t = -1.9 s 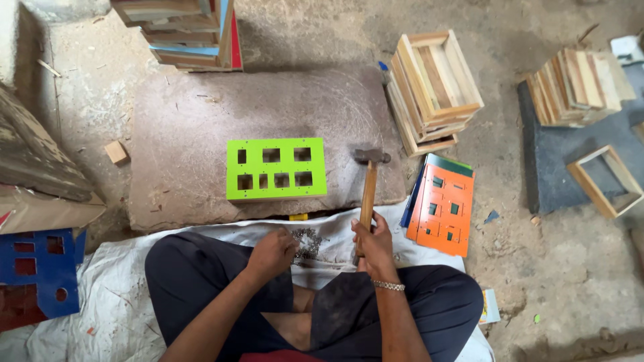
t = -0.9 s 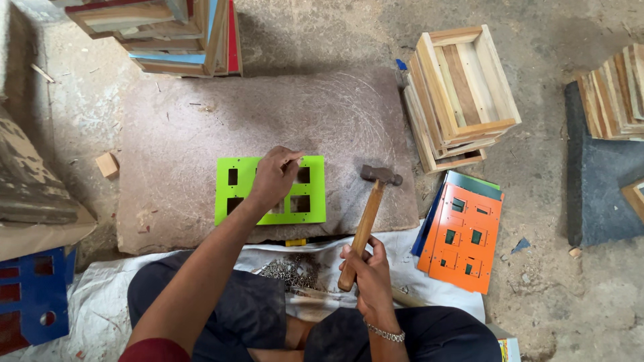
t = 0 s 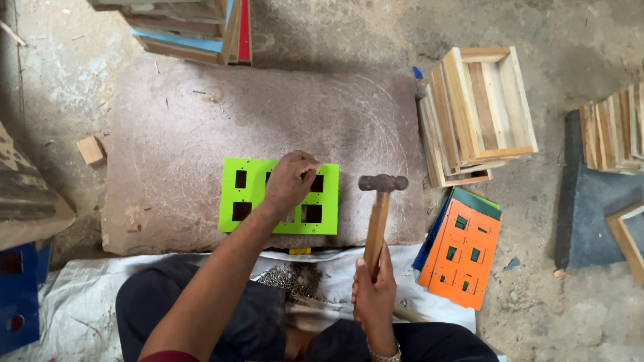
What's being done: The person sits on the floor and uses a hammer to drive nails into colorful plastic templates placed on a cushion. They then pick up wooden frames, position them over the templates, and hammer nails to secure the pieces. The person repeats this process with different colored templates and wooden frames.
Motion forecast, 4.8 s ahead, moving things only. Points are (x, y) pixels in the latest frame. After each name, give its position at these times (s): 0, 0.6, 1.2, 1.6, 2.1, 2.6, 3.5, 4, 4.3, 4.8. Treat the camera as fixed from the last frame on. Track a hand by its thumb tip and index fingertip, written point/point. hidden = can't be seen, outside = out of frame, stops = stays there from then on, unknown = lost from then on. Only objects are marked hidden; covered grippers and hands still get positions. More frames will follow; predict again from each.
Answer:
hammer with wooden handle: (377, 223) (340, 198) (339, 197) (393, 171) (353, 185) (365, 228) (372, 264) (372, 257) (371, 252) (357, 234)
small metal nail: hidden hidden hidden hidden hidden hidden hidden (250, 194) (249, 161) (251, 152)
left hand: (315, 167)/(319, 162) (315, 166)/(305, 138) (316, 167)/(301, 136) (307, 165)/(297, 135) (304, 162)/(296, 145) (306, 165)/(298, 145) (294, 307)/(293, 304) (247, 199)/(250, 195) (249, 161)/(250, 155) (248, 158)/(249, 159)
right hand: (360, 257)/(382, 237) (338, 240)/(351, 211) (340, 242)/(351, 211) (367, 234)/(381, 218) (343, 232)/(357, 209) (351, 270)/(380, 240) (359, 288)/(379, 264) (360, 276)/(381, 255) (360, 271)/(381, 250) (336, 277)/(362, 251)

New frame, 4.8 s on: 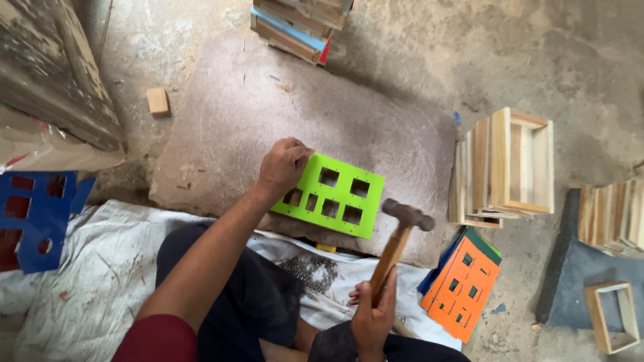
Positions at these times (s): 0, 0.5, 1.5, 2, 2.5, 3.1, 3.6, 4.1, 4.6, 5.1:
hammer with wooden handle: (391, 251) (339, 200) (328, 186) (416, 195) (333, 183) (359, 288) (372, 302) (387, 278) stops
left hand: (308, 159)/(307, 160) (303, 159)/(300, 142) (304, 158)/(292, 135) (296, 154)/(285, 133) (295, 155)/(290, 143) (300, 226)/(342, 168) (323, 228)/(284, 188) (296, 201)/(278, 187) (306, 301)/(308, 291) (303, 294)/(302, 290)
right hand: (365, 286)/(391, 268) (330, 243)/(348, 219) (324, 230)/(337, 201) (357, 227)/(372, 214) (325, 224)/(338, 197) (341, 334)/(364, 307) (350, 340)/(375, 314) (372, 304)/(394, 279) (373, 297)/(389, 274) (375, 299)/(390, 275)

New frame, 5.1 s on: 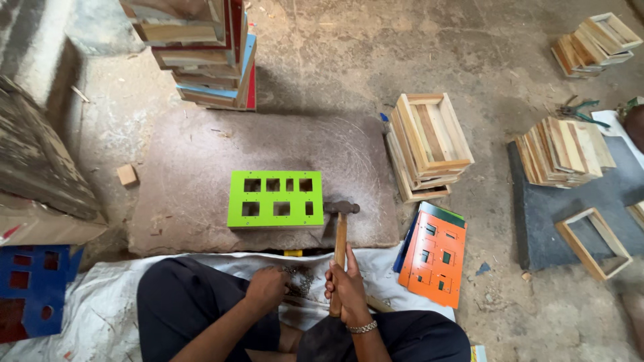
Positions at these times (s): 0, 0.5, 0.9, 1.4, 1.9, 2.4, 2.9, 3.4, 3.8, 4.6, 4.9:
hammer with wooden handle: (340, 246) (340, 249) (343, 250) (343, 249) (345, 242) (343, 238) (340, 207) (332, 184) (328, 187) (352, 165) (332, 184)
small metal nail: hidden hidden hidden (303, 257) (306, 170) stops
left hand: (287, 289)/(285, 286) (280, 291)/(278, 289) (288, 288)/(291, 287) (303, 263)/(304, 257) (305, 172)/(305, 168) (310, 171)/(311, 167) (309, 171)/(311, 169) (310, 172)/(300, 158) stops
right hand: (333, 263)/(348, 246) (332, 264)/(348, 248) (334, 265)/(350, 247) (336, 261)/(351, 245) (336, 255)/(351, 241) (334, 254)/(350, 242) (335, 241)/(348, 220) (328, 216)/(337, 193) (329, 219)/(336, 195) (339, 203)/(350, 185) (330, 218)/(339, 196)

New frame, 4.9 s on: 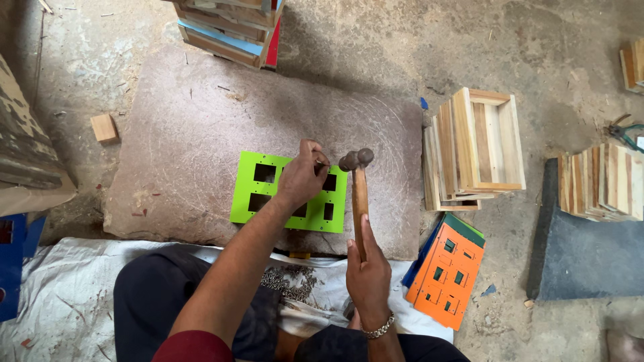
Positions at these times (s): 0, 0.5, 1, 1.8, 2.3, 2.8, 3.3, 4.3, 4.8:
hammer with wooden handle: (359, 199) (359, 193) (351, 198) (364, 278) (366, 292) (369, 295) (370, 282) (367, 273) (305, 209)
small metal nail: hidden hidden hidden hidden hidden hidden (279, 240) (271, 165) (268, 167)
left hand: (327, 169)/(316, 150) (326, 169)/(315, 148) (320, 162)/(314, 150) (323, 176)/(321, 157) (286, 307)/(287, 303) (297, 314)/(295, 312) (277, 244)/(279, 238) (268, 170)/(270, 166) (266, 167)/(262, 149)
right hand: (351, 243)/(367, 217) (351, 237)/(366, 210) (344, 236)/(359, 212) (350, 296)/(373, 274) (357, 303)/(353, 291) (361, 306)/(356, 295) (362, 295)/(357, 283) (346, 304)/(370, 282) (300, 248)/(315, 218)

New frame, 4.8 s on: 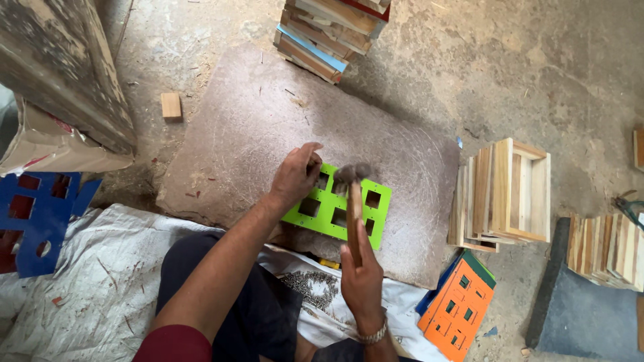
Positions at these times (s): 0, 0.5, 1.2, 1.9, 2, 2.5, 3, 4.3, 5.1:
hammer with wooden handle: (354, 211) (345, 192) (349, 191) (351, 191) (341, 192) (496, 210) (365, 191) (402, 304) (401, 304)
wooden box with lime green cutout panel: (337, 205) (337, 205) (337, 205) (337, 205) (337, 205) (337, 205) (337, 205) (351, 243) outside
left hand: (317, 165)/(319, 147) (318, 163)/(310, 139) (318, 163)/(307, 141) (317, 163)/(306, 140) (317, 163)/(307, 140) (309, 163)/(300, 144) (305, 163)/(300, 148) (317, 281)/(343, 277) outside
right hand: (343, 248)/(362, 221) (337, 228)/(351, 200) (340, 227)/(354, 199) (340, 229)/(355, 201) (337, 228)/(351, 199) (409, 240)/(437, 227) (342, 222)/(363, 198) (398, 312)/(411, 296) (399, 291)/(412, 281)

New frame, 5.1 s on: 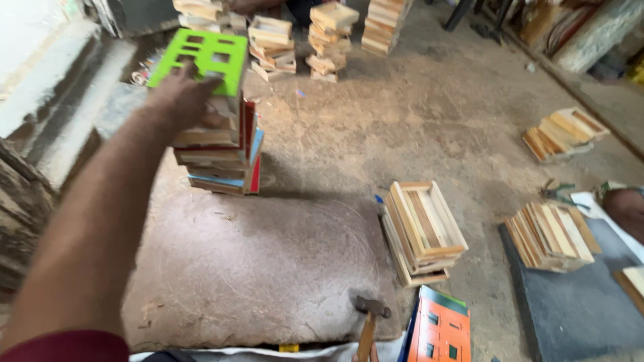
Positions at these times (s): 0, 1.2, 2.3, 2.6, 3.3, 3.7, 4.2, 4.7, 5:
hammer with wooden handle: (366, 338) (365, 328) (350, 340) (383, 291) outside (304, 307) (286, 292) (351, 344) (352, 342)
shallow open wooden box: (428, 218) (344, 232) (262, 267) (265, 269) (267, 275) (310, 264) (314, 266) (276, 272) (264, 274)
left hand: (212, 108)/(222, 74) (368, 293)/(358, 273) (260, 267)/(263, 255) (259, 269)/(262, 257) (245, 292)/(205, 247) (272, 277)/(259, 263) (267, 273)/(262, 261) (246, 280)/(243, 287) (250, 281)/(232, 259)
right hand: (356, 325)/(372, 313) (354, 330)/(352, 336) (339, 342)/(343, 346) (358, 334)/(374, 311) outside outside/(319, 337) (275, 327)/(286, 321) (335, 350)/(342, 346) (336, 348)/(351, 349)

